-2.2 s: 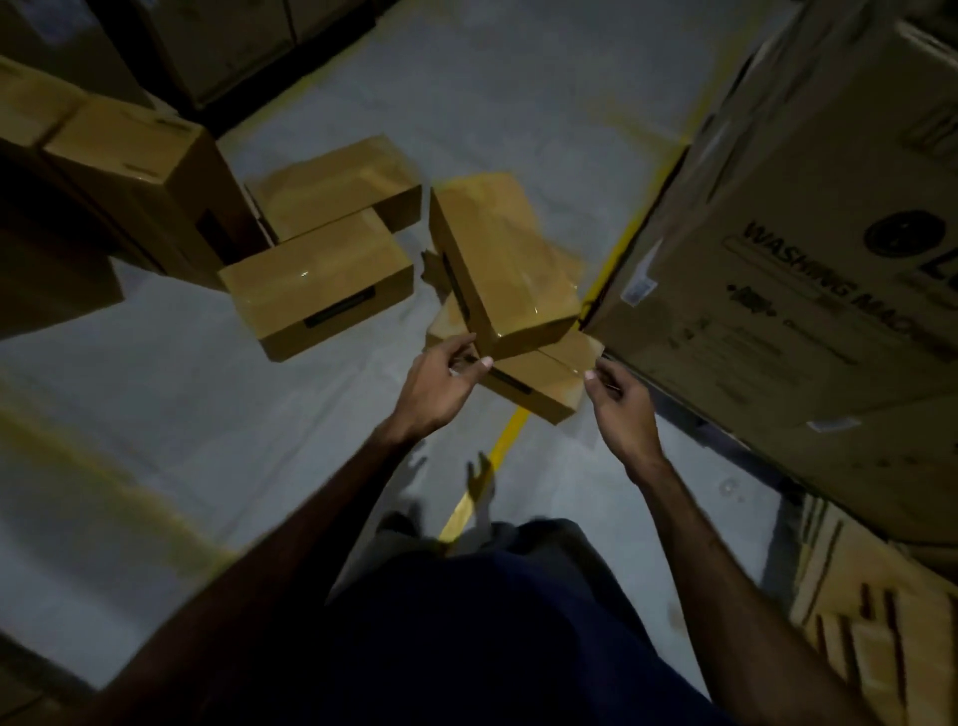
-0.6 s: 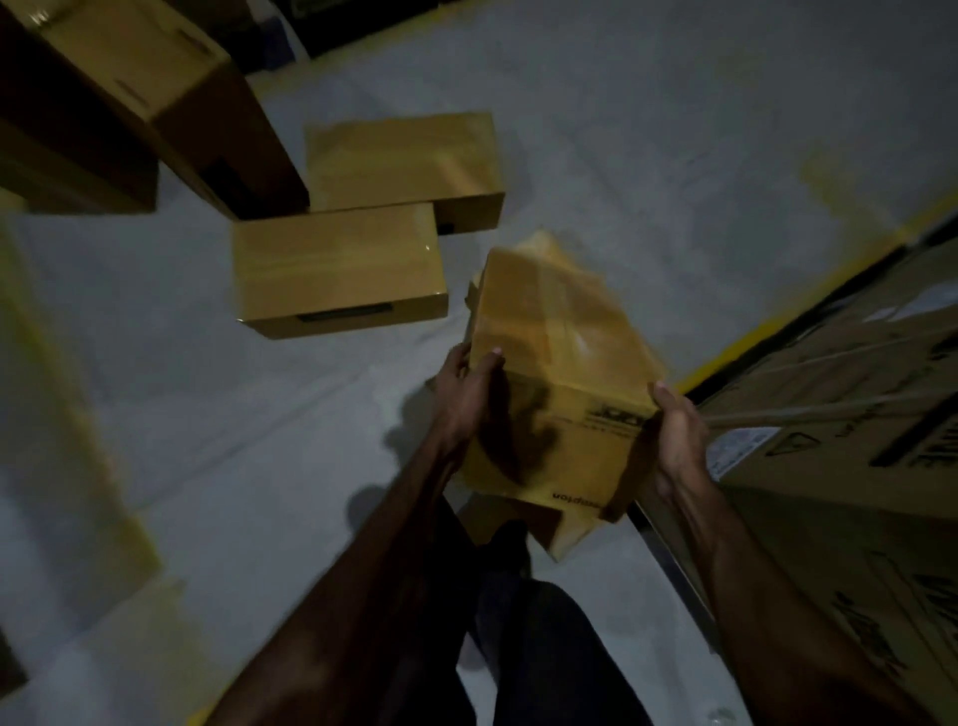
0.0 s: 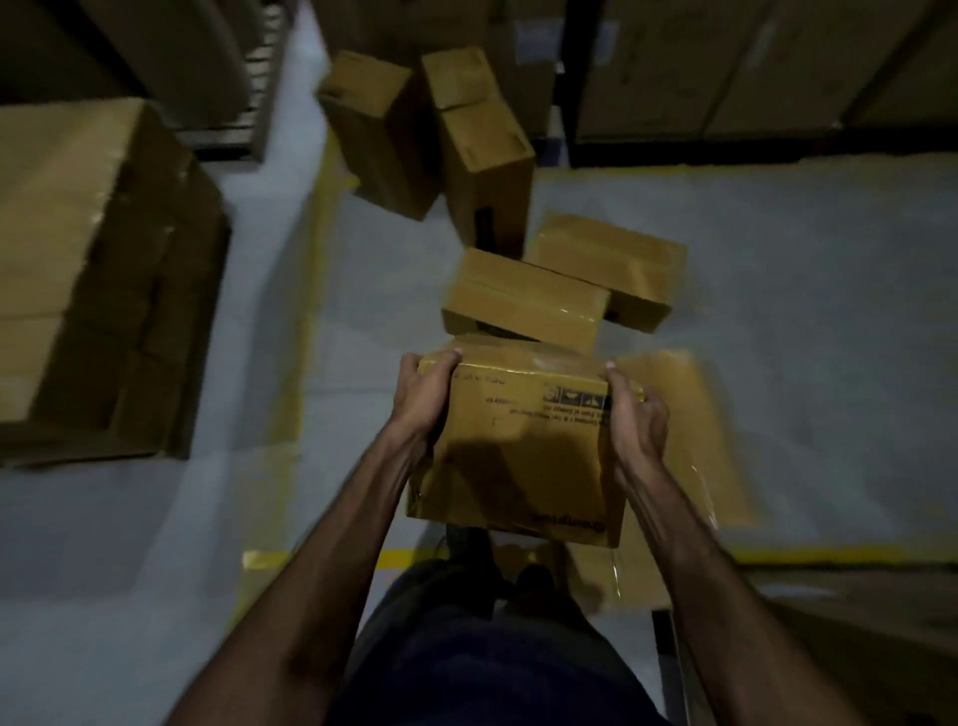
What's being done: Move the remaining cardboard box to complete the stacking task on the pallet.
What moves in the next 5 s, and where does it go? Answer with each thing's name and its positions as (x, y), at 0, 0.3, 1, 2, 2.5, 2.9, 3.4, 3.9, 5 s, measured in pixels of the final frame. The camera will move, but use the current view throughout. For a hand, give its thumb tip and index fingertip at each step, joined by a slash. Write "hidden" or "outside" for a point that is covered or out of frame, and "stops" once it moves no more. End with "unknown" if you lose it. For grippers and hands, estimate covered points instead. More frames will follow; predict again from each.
taped brown cardboard box: (521, 439) (365, 424) outside outside outside outside outside outside outside
left hand: (459, 345)/(443, 363) (192, 401)/(194, 419) outside outside outside outside outside outside outside
right hand: (617, 360)/(618, 384) (396, 331)/(418, 338) outside outside outside outside outside outside outside

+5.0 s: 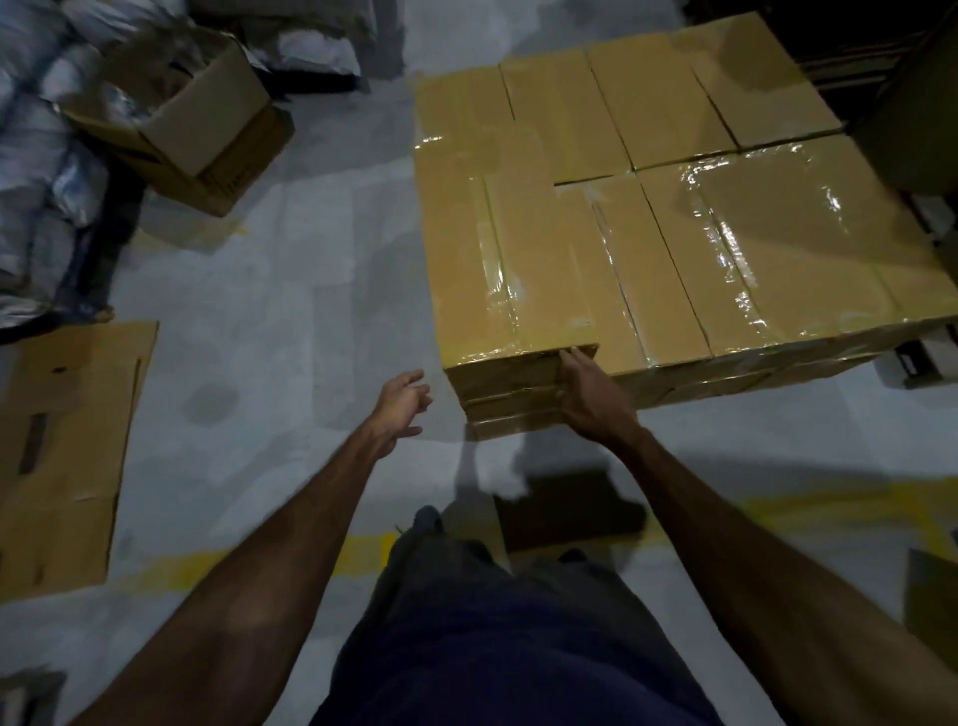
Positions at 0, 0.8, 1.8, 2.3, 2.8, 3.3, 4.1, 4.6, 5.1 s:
taped brown cardboard box: (506, 254) (432, 260) (469, 259) (464, 229) (467, 232) (471, 236) (473, 237) (493, 243) (490, 234)
left hand: (420, 397)/(424, 374) (348, 344)/(369, 336) (407, 255)/(416, 254) (426, 218)/(440, 224) (430, 222)/(445, 225) (434, 233)/(447, 235) (429, 236)/(444, 232) (441, 303)/(455, 296) (453, 365)/(470, 373)
right hand: (557, 400)/(561, 360) (404, 383)/(432, 350) (408, 196)/(417, 163) (405, 159)/(421, 137) (413, 160)/(428, 154) (413, 158)/(430, 159) (414, 162)/(429, 148) (419, 212)/(429, 173) (427, 271)/(443, 231)

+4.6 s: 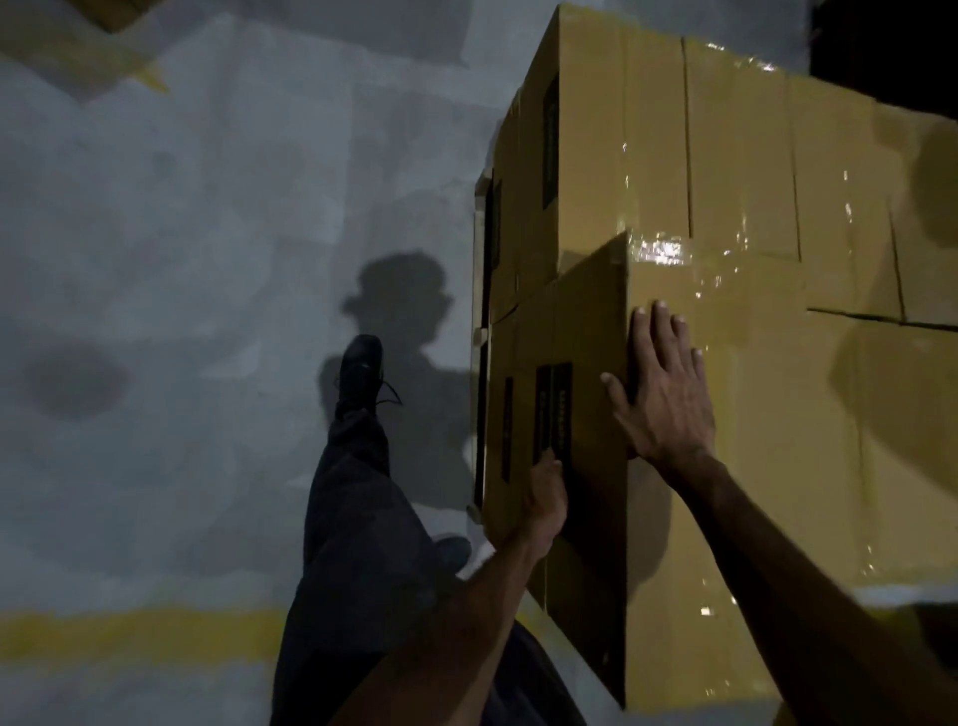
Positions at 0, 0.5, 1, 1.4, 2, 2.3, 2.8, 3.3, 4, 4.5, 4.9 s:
taped brown cardboard box: (704, 464) (702, 433) (689, 452) (682, 503) stops
left hand: (557, 468)/(574, 456) (556, 574)/(567, 575) (546, 655)/(552, 647) outside outside outside outside outside outside outside unknown
right hand: (609, 372)/(649, 311) (608, 500)/(657, 447) (617, 651)/(669, 604) outside outside outside outside outside outside outside outside

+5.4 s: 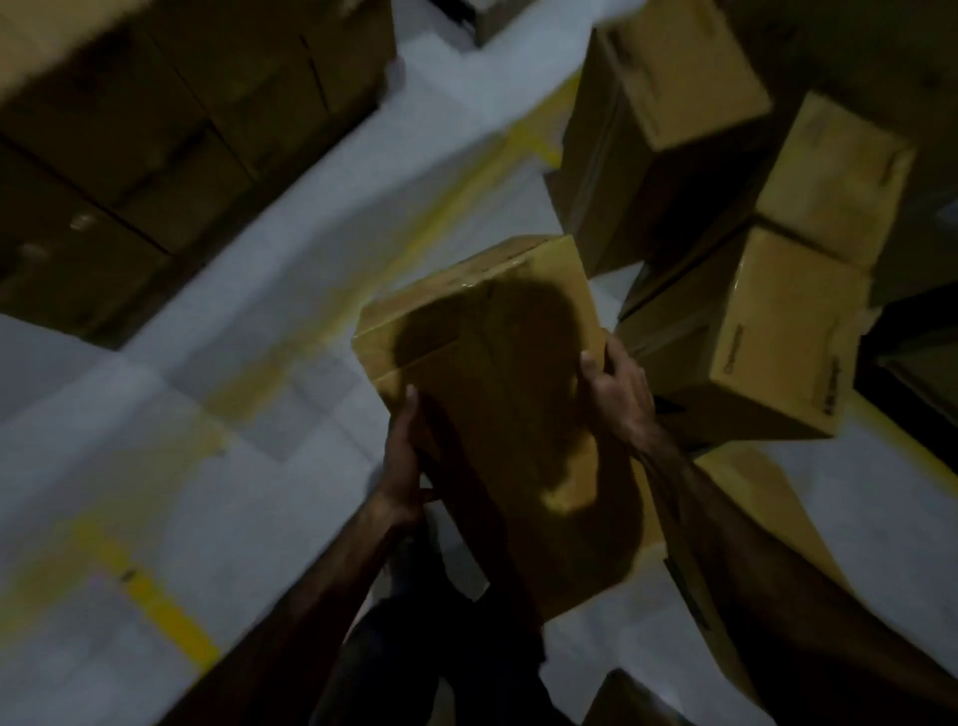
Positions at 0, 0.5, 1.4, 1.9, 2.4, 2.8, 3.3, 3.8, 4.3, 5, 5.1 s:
taped brown cardboard box: (509, 419) hidden hidden hidden outside outside outside outside outside outside outside

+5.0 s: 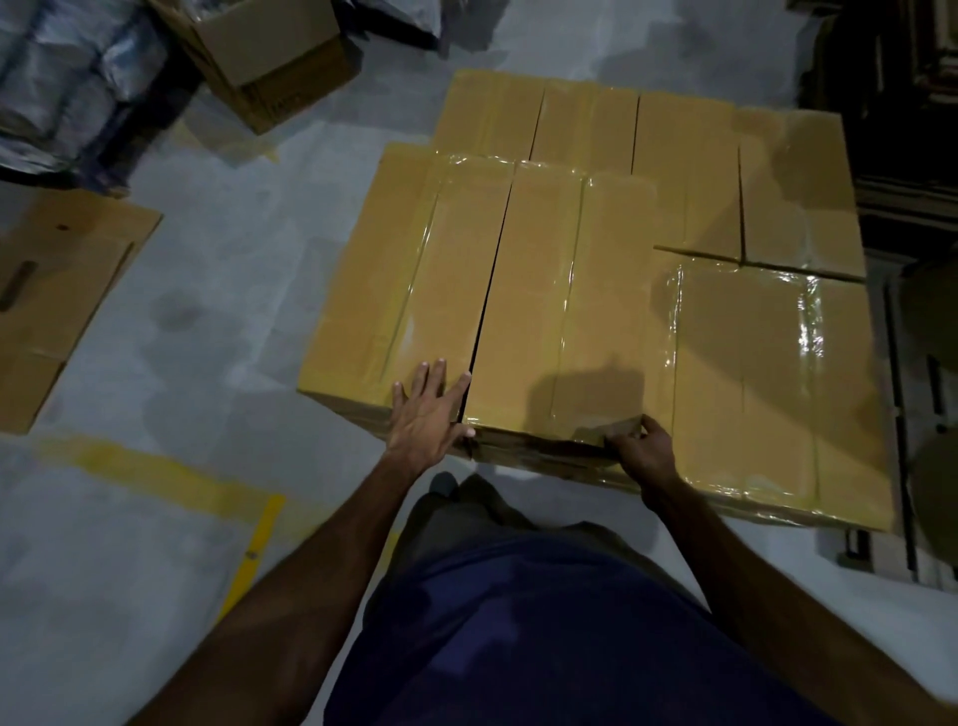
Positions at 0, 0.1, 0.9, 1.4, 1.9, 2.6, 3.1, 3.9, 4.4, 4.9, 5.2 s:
taped brown cardboard box: (566, 304) (564, 302) (559, 305) (549, 310) (570, 346) (569, 358) (576, 327) (573, 298) stops
left hand: (475, 424)/(462, 370) (471, 424)/(463, 370) (467, 429)/(463, 373) (483, 386)/(463, 345) (517, 275)/(499, 234) (527, 246)/(510, 205) (498, 343)/(492, 307) (367, 418)/(362, 377) (318, 417)/(319, 378) (323, 427)/(328, 384) (336, 446)/(323, 394)
right hand: (604, 434)/(619, 417) (604, 436)/(618, 419) (608, 441)/(617, 427) (618, 384)/(627, 377) (614, 299)/(632, 298) (607, 255)/(640, 251) (606, 371)/(649, 370) (599, 476)/(618, 452) (593, 495)/(619, 458) (595, 492)/(616, 459) (594, 509)/(622, 481)

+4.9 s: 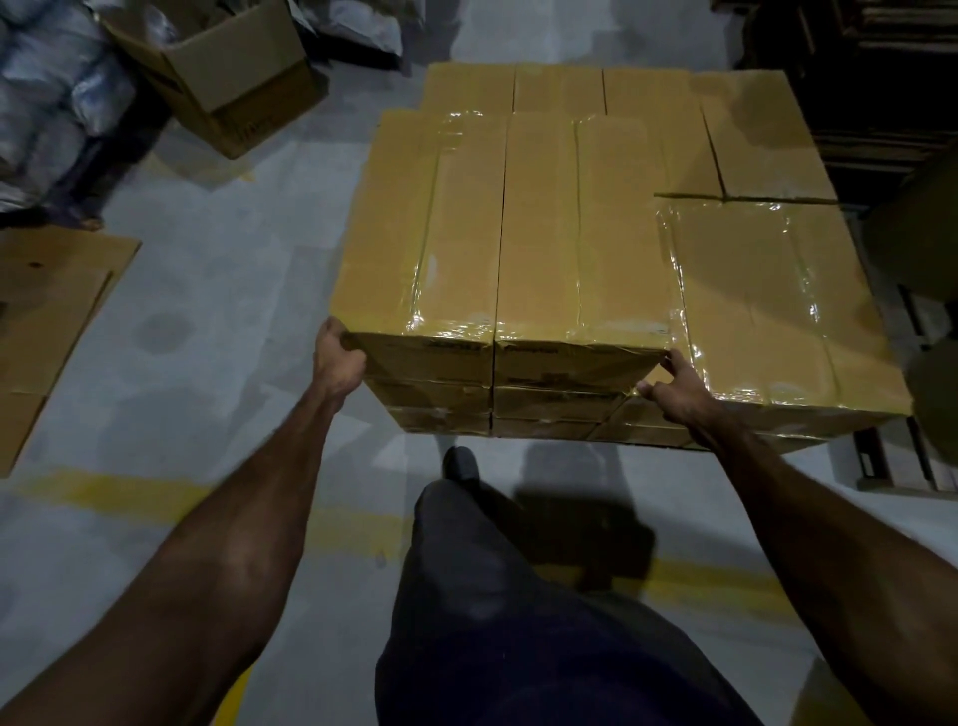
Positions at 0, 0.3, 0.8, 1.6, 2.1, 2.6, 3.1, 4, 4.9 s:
left hand: (358, 365)/(358, 325) (375, 379)/(355, 333) (518, 475)/(511, 411) outside outside outside outside outside outside
right hand: (640, 386)/(654, 355) (645, 395)/(665, 370) (636, 475)/(672, 432) outside outside outside outside outside unknown

